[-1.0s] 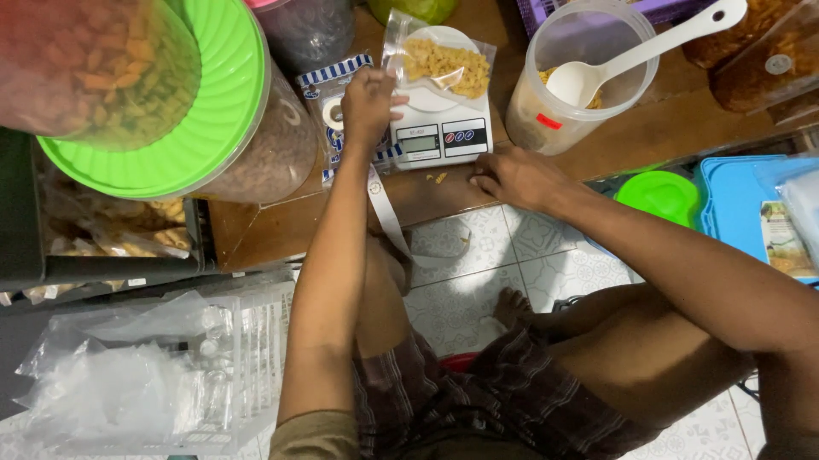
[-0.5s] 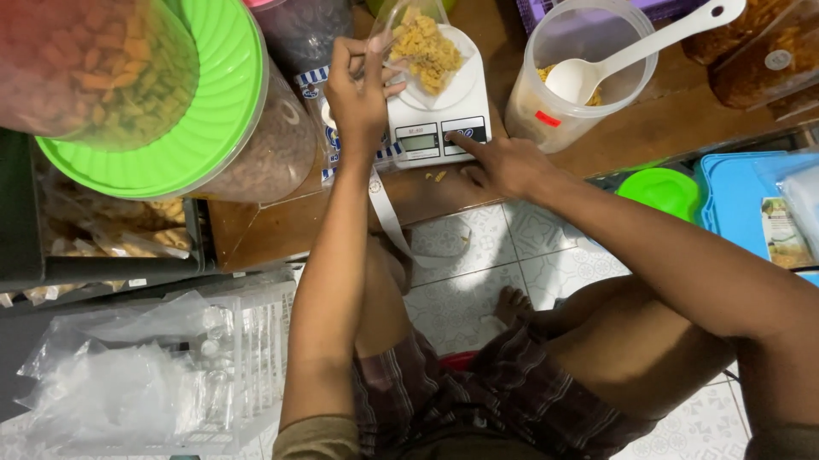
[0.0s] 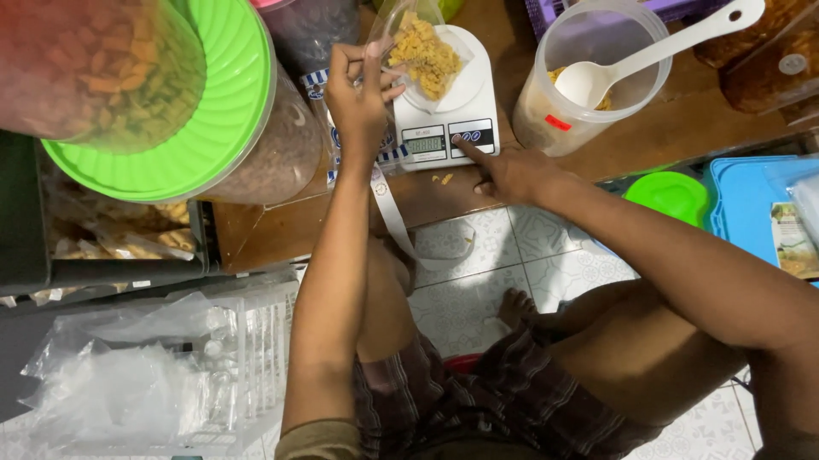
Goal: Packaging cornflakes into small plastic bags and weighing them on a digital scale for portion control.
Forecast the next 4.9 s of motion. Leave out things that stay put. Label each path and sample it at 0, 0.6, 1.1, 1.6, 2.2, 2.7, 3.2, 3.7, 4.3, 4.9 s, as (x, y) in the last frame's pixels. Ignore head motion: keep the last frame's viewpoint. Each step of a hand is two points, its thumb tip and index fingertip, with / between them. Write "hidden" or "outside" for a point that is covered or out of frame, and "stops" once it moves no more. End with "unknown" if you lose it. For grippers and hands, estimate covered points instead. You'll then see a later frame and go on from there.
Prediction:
clear plastic bag of cornflakes: (422, 54) (430, 55) (431, 50) (428, 51) (434, 53) (434, 54) (435, 57) (431, 57) (436, 58) (442, 59)
left hand: (376, 49)/(376, 63) (373, 50)/(373, 65) (371, 46)/(373, 58) (370, 48)/(370, 62) (377, 48)/(375, 63) (377, 48)/(375, 62) (378, 49)/(377, 65) (377, 50)/(375, 66) (376, 53)/(377, 64) (387, 65)/(385, 68)
right hand: (479, 187)/(457, 138) (478, 188)/(457, 138) (476, 183)/(457, 139) (476, 182)/(456, 139) (483, 176)/(466, 139) (485, 175)/(467, 136) (488, 177)/(467, 136) (493, 182)/(486, 132) (504, 180)/(485, 134) (508, 186)/(489, 137)

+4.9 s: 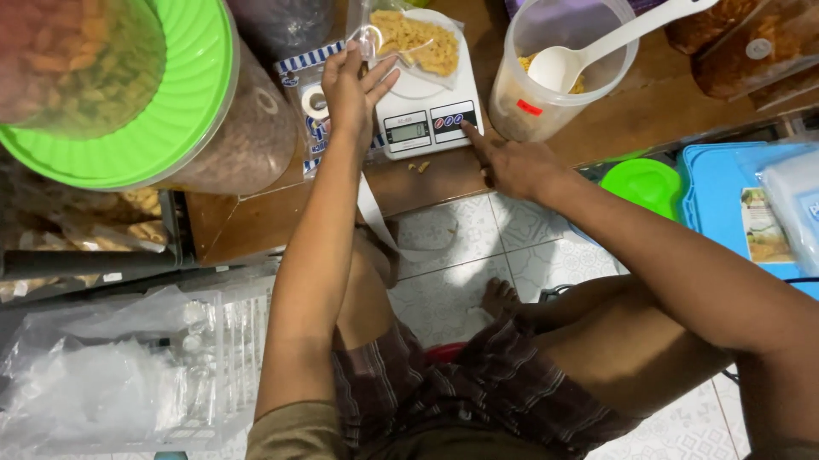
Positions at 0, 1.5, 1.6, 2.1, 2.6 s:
clear plastic bag of cornflakes: (412, 41) (417, 55) (417, 55) (417, 55) (399, 54)
left hand: (357, 47)/(356, 50) (348, 65)/(345, 64) (348, 66)/(346, 65) (361, 68)/(357, 75) (356, 61)/(361, 59)
right hand: (483, 170)/(463, 122) (481, 171)/(458, 118) (481, 171)/(458, 119) (481, 172)/(460, 119) (452, 145)/(446, 78)

